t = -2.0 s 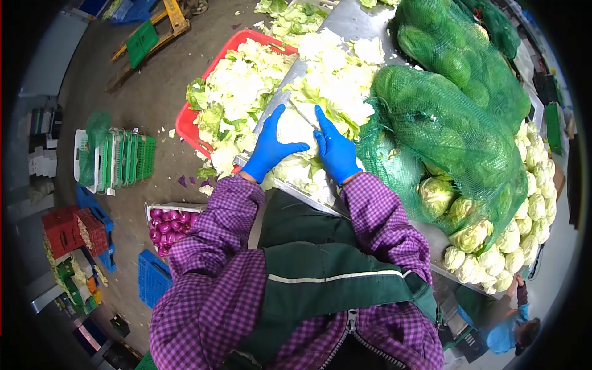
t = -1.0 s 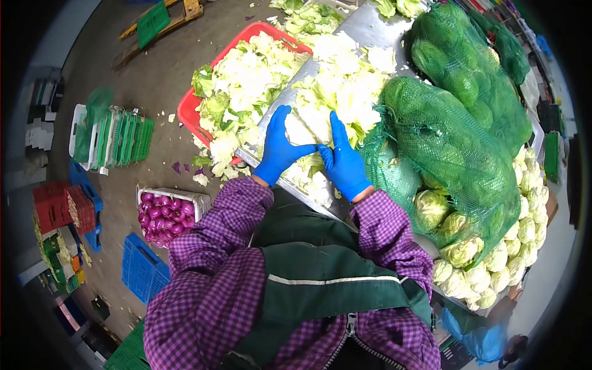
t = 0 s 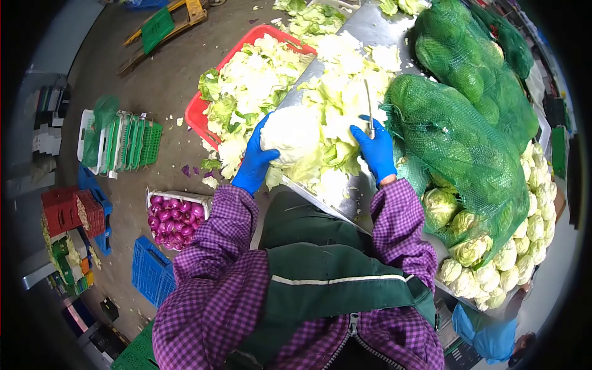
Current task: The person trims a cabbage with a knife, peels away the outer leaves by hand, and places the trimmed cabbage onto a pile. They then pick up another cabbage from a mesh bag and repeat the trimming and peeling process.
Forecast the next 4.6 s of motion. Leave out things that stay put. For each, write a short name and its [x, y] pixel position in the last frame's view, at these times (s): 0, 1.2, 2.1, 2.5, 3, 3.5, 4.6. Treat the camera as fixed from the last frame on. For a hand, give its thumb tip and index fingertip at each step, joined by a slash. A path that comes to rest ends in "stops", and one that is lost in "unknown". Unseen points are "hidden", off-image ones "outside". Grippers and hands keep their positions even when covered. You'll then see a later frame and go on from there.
pale green cabbage head: [290, 135] [274, 118] [297, 121] [297, 126] [302, 132] [303, 136] [295, 147]
curved knife with wooden handle: [370, 111] [352, 115] [334, 130] [353, 112] [357, 106] [346, 106] [355, 116]
left hand: [276, 148]/[272, 118] [241, 121]/[273, 105] [272, 122]/[286, 112] [293, 135]/[273, 111] [286, 137]/[280, 115] [282, 136]/[284, 117] [263, 132]/[291, 126]
right hand: [354, 128]/[359, 121] [334, 133]/[331, 123] [306, 139]/[328, 106] [343, 125]/[346, 124] [345, 126]/[344, 125] [340, 125]/[343, 124] [345, 131]/[346, 127]

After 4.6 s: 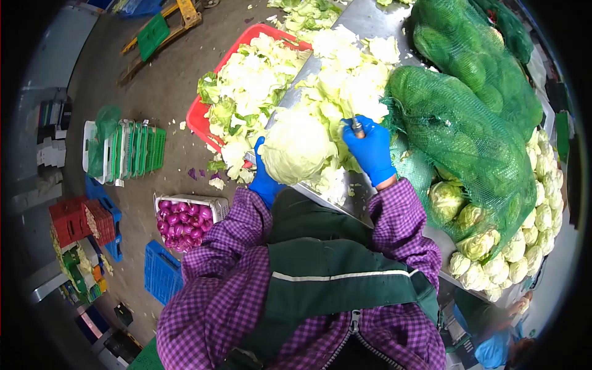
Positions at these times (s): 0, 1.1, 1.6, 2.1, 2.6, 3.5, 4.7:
pale green cabbage head: [295, 148] [324, 136] [323, 135] [308, 133] [311, 140] [332, 165] [310, 150]
curved knife with wooden handle: [353, 113] [338, 147] [344, 147] [331, 112] [325, 143] [379, 123] [394, 113]
left hand: [262, 134]/[290, 126] [328, 145]/[311, 110] [324, 139]/[311, 110] [315, 149]/[292, 128] [306, 155]/[299, 124] [323, 186]/[330, 134] [294, 160]/[298, 119]
right hand: [344, 129]/[346, 125] [347, 171]/[348, 157] [347, 154]/[349, 150] [333, 131]/[332, 128] [337, 156]/[337, 122] [377, 122]/[367, 118] [368, 143]/[367, 129]

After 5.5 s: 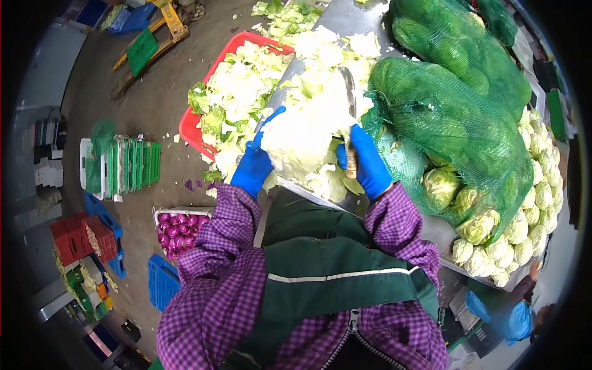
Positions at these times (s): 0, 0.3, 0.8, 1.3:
pale green cabbage head: [296, 143] [298, 142] [296, 130] [287, 135]
curved knife with wooden handle: [352, 116] [359, 98] [318, 116] [374, 113]
left hand: [268, 131]/[281, 113] [266, 137]/[287, 125] [277, 124]/[284, 113] [251, 126]/[288, 116]
right hand: [350, 126]/[342, 143] [335, 117]/[332, 116] [313, 148]/[328, 128] [357, 139]/[360, 139]

